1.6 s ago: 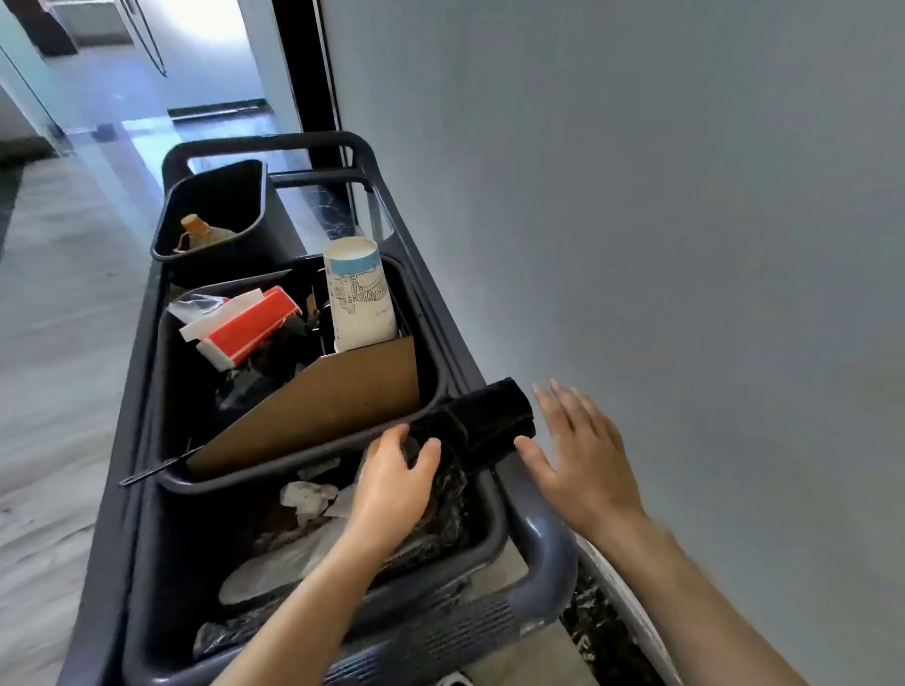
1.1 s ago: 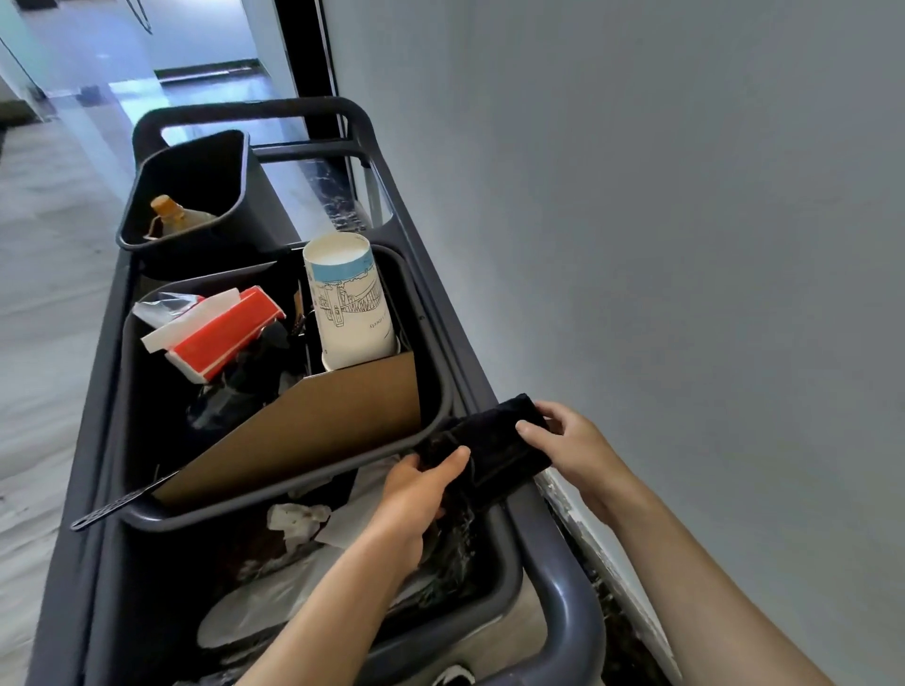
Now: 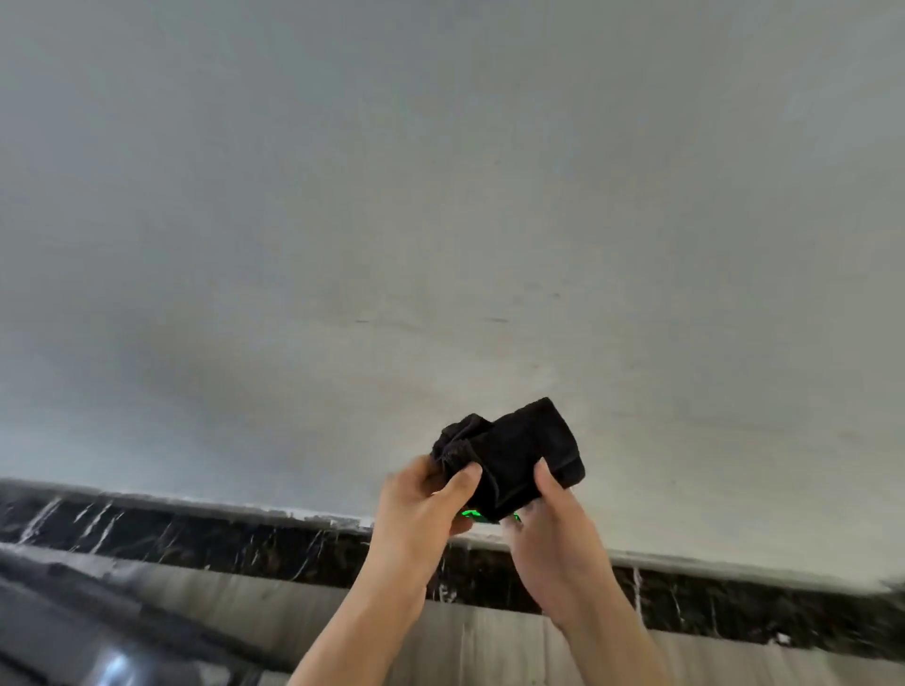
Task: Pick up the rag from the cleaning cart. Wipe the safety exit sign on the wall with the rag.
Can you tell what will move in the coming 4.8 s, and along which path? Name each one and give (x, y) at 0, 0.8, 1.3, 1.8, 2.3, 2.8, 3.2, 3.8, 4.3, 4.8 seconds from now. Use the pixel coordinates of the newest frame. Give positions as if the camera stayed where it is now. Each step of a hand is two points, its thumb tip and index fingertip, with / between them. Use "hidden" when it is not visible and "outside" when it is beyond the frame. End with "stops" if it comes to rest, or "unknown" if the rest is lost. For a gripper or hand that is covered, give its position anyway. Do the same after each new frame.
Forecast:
black rag: (509, 455) (506, 504) (462, 478) (411, 498) (422, 499) (461, 501) (484, 504) (500, 504) (510, 536) (559, 517)
left hand: (471, 465)/(475, 461) (447, 422)/(450, 395) (444, 413)/(450, 390) stops
right hand: (537, 459)/(505, 448) (503, 506)/(505, 490) (458, 493)/(458, 481) (424, 521)/(417, 493) (435, 527)/(433, 495) (468, 531)/(467, 497) (492, 527)/(489, 497) (508, 521)/(505, 499) (515, 541)/(510, 530) (548, 517)/(561, 512)

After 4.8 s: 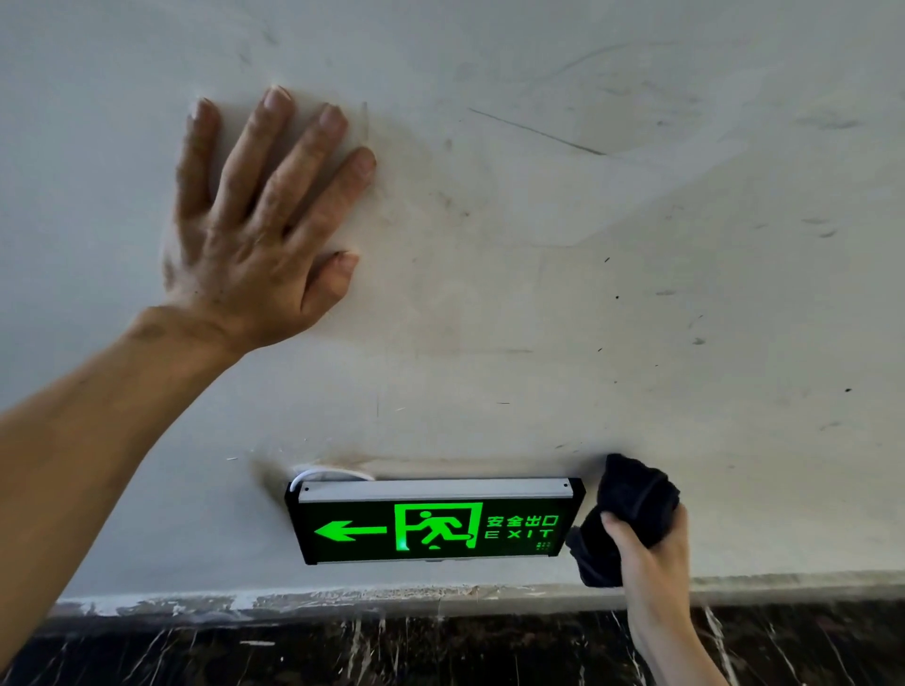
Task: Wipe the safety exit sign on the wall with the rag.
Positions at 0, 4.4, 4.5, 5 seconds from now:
black rag: (626, 509) (266, 635) (296, 631) (455, 599)
left hand: (349, 234)/(349, 130) (346, 230)/(349, 139) (345, 232)/(346, 138) (377, 521)/(385, 468)
right hand: (602, 515)/(631, 495) (166, 627)/(196, 587) (277, 627)/(295, 579) (457, 591)/(457, 551)

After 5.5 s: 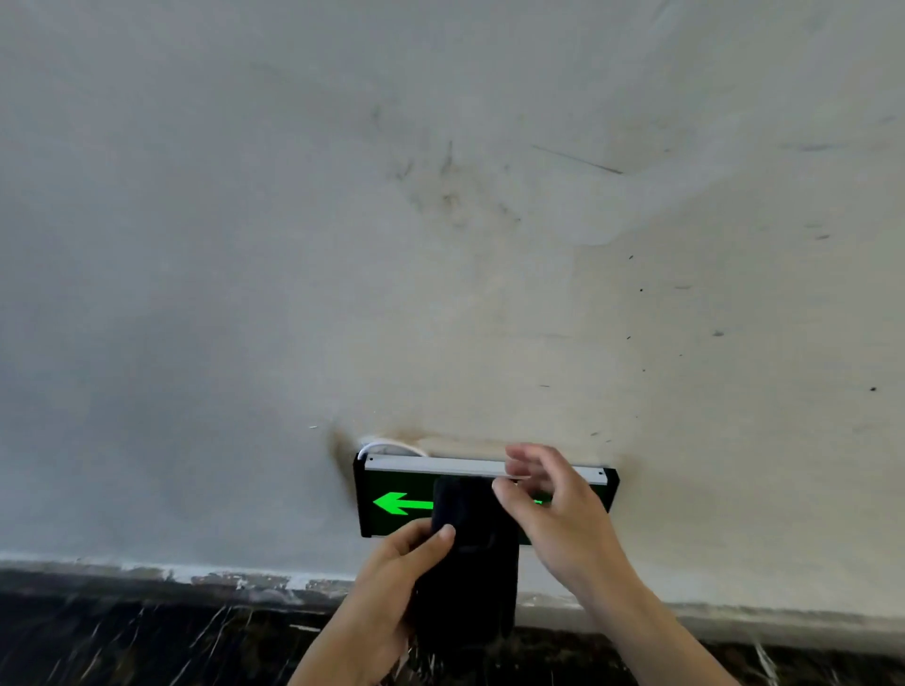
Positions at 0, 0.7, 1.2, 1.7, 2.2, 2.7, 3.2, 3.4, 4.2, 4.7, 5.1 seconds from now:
black rag: (471, 563) (312, 503) (346, 466) (349, 504) (355, 531) (343, 537) (390, 498) (426, 504) (555, 496) (604, 513) (595, 532)
left hand: (454, 539)/(462, 534) (303, 483)/(292, 473) (352, 485)/(344, 450) (353, 528)/(349, 497) (354, 553)/(350, 539) (342, 539)/(324, 533) (404, 504)/(390, 486) (444, 520)/(430, 495) (561, 531)/(558, 503) (608, 561)/(609, 525) (588, 572)/(594, 538)
right hand: (498, 466)/(502, 438) (511, 264)/(519, 182) (509, 266)/(519, 190) (507, 263)/(522, 189) (504, 265)/(519, 192) (507, 262)/(521, 189) (509, 259)/(521, 189) (508, 261)/(521, 192) (512, 257)/(524, 193) stops

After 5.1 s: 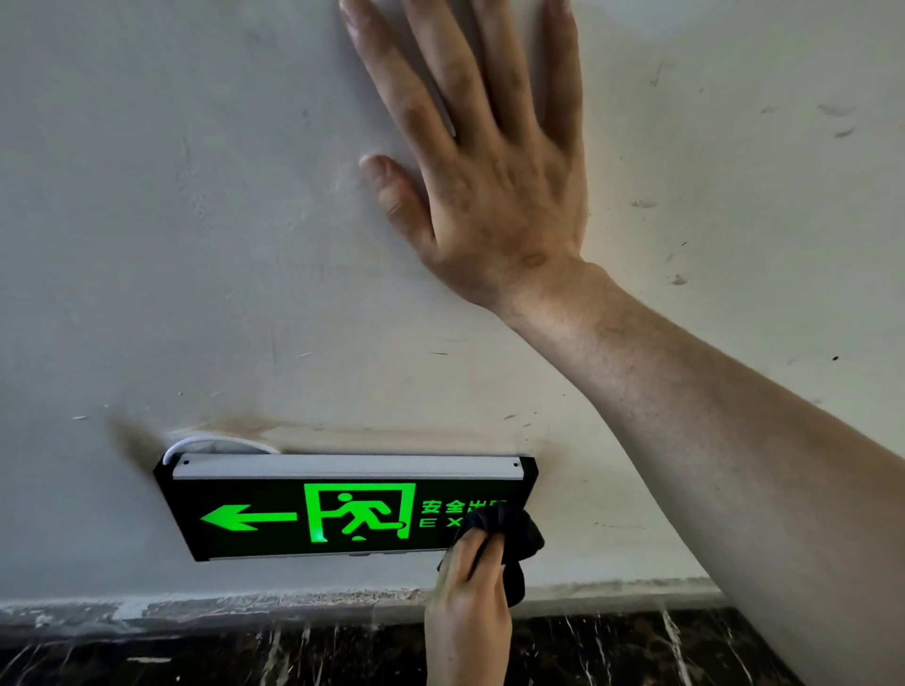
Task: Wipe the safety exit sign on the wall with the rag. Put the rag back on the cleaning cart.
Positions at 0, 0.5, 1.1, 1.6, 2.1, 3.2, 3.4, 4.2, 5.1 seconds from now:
black rag: (509, 535) (454, 558) (348, 566) (266, 568) (247, 555) (186, 524) (193, 486) hidden hidden
left hand: (498, 584)/(507, 544) (442, 558)/(439, 536) (305, 557)/(295, 548) (222, 532)/(218, 553) (211, 535)/(202, 529) (138, 495)/(189, 452) (120, 444)/(208, 407) unknown
right hand: (382, 132)/(394, 17) (384, 136)/(400, 24) (385, 134)/(395, 4) (382, 140)/outside stops

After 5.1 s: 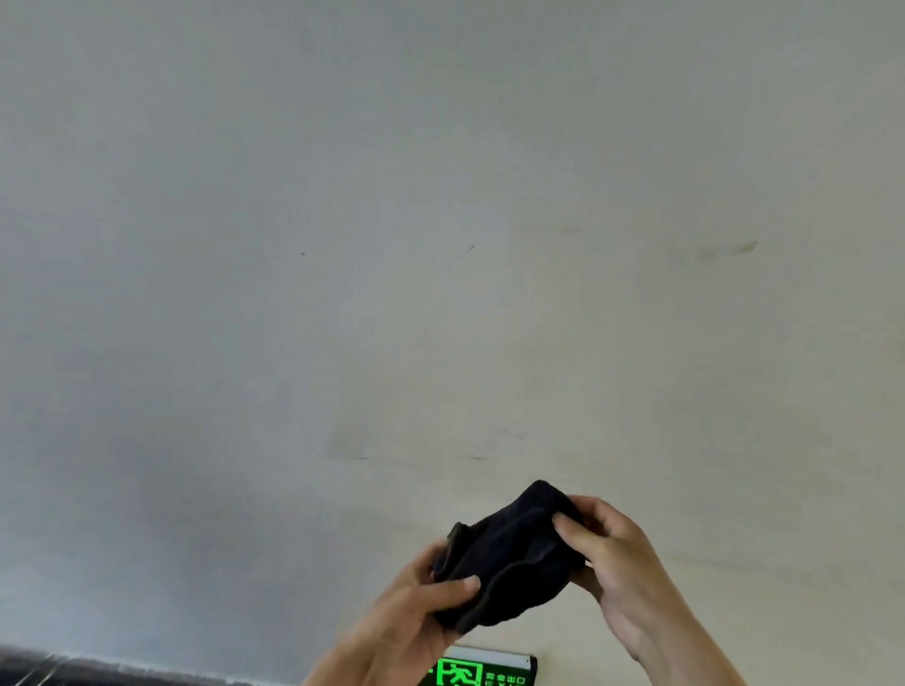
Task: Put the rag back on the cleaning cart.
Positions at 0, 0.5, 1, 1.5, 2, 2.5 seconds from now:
black rag: (509, 557) (460, 536) (256, 580) outside outside outside
left hand: (483, 615)/(485, 560) (420, 527)/(432, 505) (198, 589)/(208, 567) outside outside outside
right hand: (552, 523)/(542, 513) (509, 521)/(510, 492) (308, 544)/(303, 517) (16, 660)/(10, 642) outside outside/(59, 685)

